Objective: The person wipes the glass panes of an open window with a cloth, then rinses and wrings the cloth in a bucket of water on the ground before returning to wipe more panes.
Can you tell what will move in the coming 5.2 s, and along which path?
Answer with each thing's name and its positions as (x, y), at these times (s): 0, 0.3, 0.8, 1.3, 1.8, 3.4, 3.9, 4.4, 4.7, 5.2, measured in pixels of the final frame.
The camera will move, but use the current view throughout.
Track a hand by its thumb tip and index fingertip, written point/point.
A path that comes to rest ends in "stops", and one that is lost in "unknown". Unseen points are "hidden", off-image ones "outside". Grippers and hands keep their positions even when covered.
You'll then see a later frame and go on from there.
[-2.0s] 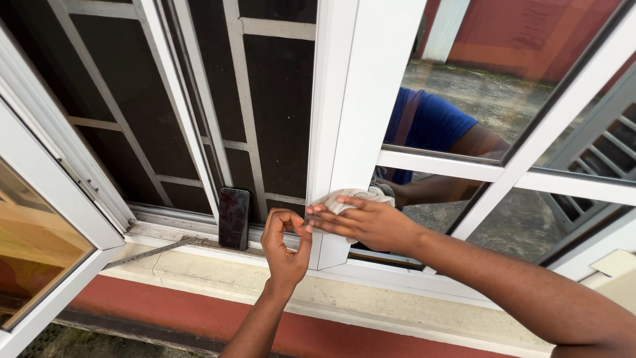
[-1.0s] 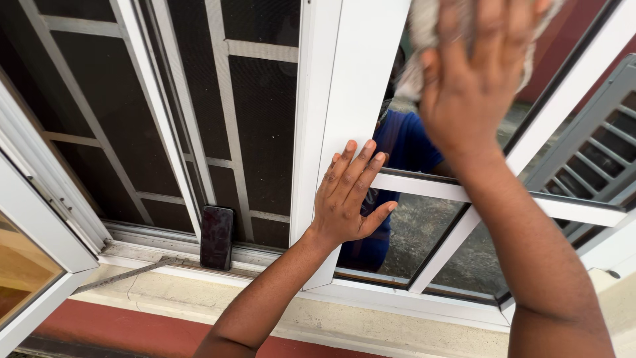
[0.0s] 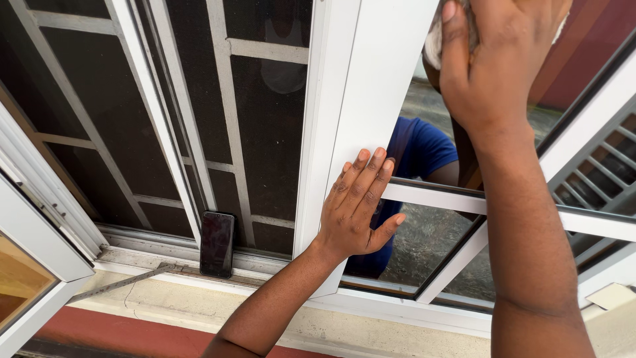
grey-brown striped cloth: (482, 25) (445, 115) (442, 178) (540, 209) (497, 253) (537, 102) (531, 49) (560, 40) (557, 25) (560, 28)
right hand: (455, 10)/outside (408, 146)/(404, 132) (421, 199)/(412, 182) (514, 220)/(514, 208) (520, 208)/(499, 207) (467, 118)/(529, 67) (488, 28)/outside (551, 17)/outside outside outside

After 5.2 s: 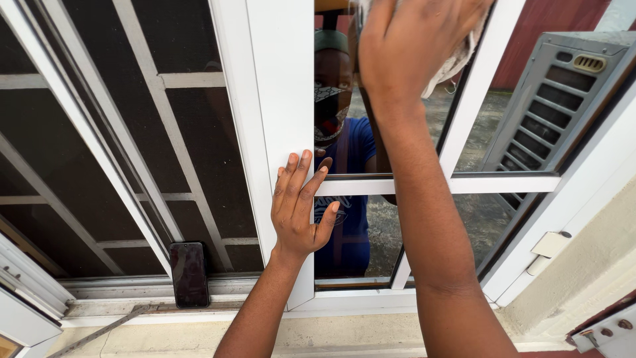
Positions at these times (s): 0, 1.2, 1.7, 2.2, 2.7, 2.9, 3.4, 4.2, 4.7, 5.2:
grey-brown striped cloth: (427, 35) (367, 130) (382, 212) (354, 293) (339, 304) (376, 294) (354, 301) (386, 175) (441, 48) (370, 132)
left hand: (338, 200)/(325, 171) (326, 204)/(318, 176) (317, 221)/(319, 184) (354, 247)/(343, 249) (350, 305)/(336, 292) (366, 324)/(362, 298) (367, 282)/(340, 269) (373, 166)/(369, 153) (348, 162)/(339, 117) (347, 167)/(323, 109)
right hand: outside (347, 153)/(326, 123) (383, 199)/(355, 165) (371, 281)/(347, 228) (375, 288)/(385, 270) (383, 269)/(387, 259) (426, 259)/(408, 234) (345, 196)/(388, 157) (377, 21)/outside (340, 158)/(349, 111)

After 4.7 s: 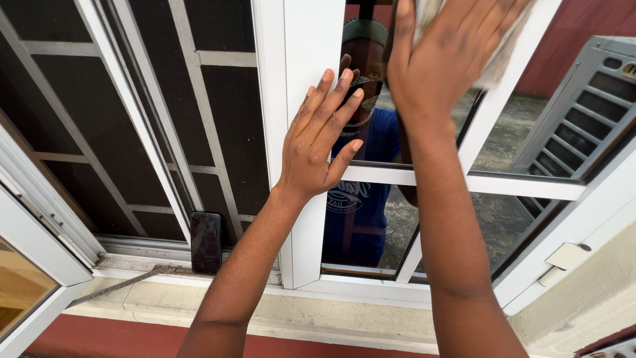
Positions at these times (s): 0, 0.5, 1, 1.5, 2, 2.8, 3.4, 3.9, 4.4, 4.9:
grey-brown striped cloth: (467, 35) (389, 114) (443, 19) (384, 137) (439, 22) (415, 183) (578, 117) outside (541, 133) outside
left hand: (365, 139)/(361, 95) (363, 144)/(345, 86) (368, 144)/(353, 88) (362, 136)/(347, 83) (366, 139)/(354, 90) (367, 116)/(354, 88) (466, 140)/(456, 101) (492, 173)/(493, 134) (491, 167)/(496, 133) (490, 161)/(496, 133)
right hand: (406, 4)/outside (357, 138)/(370, 92) (388, 2)/outside (355, 180)/(348, 134) (392, 19)/outside (428, 191)/(407, 172) (531, 129)/(579, 89) (607, 39)/outside (515, 162)/(508, 129) (581, 61)/outside

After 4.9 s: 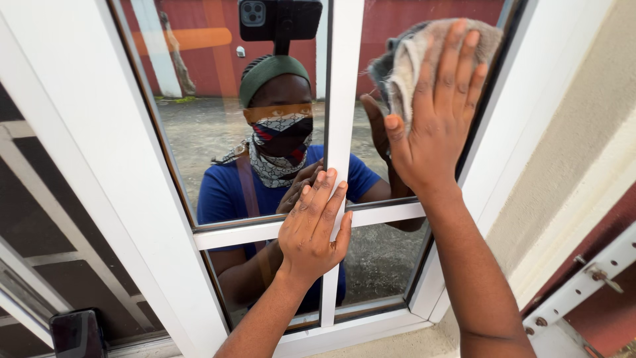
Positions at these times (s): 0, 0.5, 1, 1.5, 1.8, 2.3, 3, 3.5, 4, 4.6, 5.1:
grey-brown striped cloth: (437, 72) (451, 117) (423, 75) (482, 29) (420, 22) (409, 119) (363, 289) outside outside outside outside
left hand: (348, 210)/(343, 183) (349, 210)/(346, 184) (348, 206)/(346, 184) (353, 208)/(350, 183) (355, 208)/(352, 183) (356, 228)/(344, 205) (314, 352)/(294, 321) outside outside outside outside
right hand: (391, 109)/(430, 45) (417, 139)/(453, 97) (389, 103)/(413, 52) (421, 15)/outside (389, 40)/outside (401, 140)/(382, 109) (369, 274)/(354, 248) outside outside outside outside

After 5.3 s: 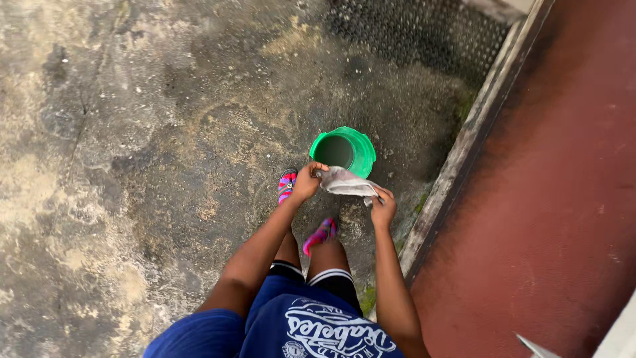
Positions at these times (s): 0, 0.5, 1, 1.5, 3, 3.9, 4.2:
grey-brown striped cloth: (348, 184) (343, 143) (348, 121) (359, 118) (350, 148) (337, 185) (350, 188)
left hand: (321, 179)/(326, 168) (337, 176)/(339, 170) (349, 156)/(350, 151) (359, 145)/(359, 140) (341, 150)/(340, 145) (341, 169)/(342, 170) (341, 170)/(349, 174)
right hand: (371, 192)/(374, 182) (356, 171)/(354, 163) (358, 129)/(357, 117) (352, 120)/(357, 113) (359, 131)/(363, 130) (343, 199)/(346, 196) (362, 193)/(365, 187)

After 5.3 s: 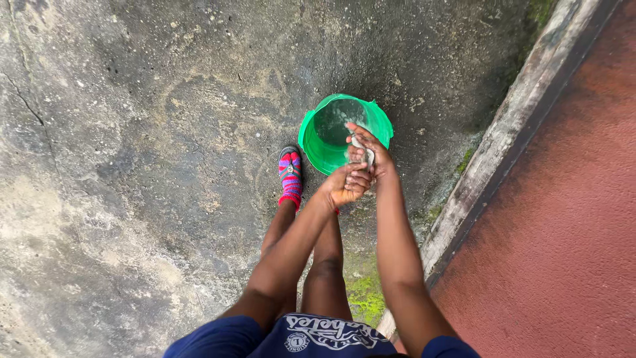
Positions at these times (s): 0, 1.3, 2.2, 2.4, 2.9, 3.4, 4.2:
grey-brown striped cloth: (364, 155) (360, 187) (392, 157) (386, 154) (381, 142) (382, 136) (390, 119)
left hand: (363, 164)/(366, 168) (344, 188)/(353, 198) (404, 177)/(391, 176) (400, 161)/(374, 148) (391, 151)/(367, 134) (383, 137)/(373, 121) (383, 125)/(388, 98)
right hand: (364, 136)/(354, 123) (387, 174)/(378, 166) (406, 103)/(394, 127) (405, 100)/(392, 124) (406, 84)/(391, 111) (406, 73)/(388, 97) (427, 51)/(408, 78)

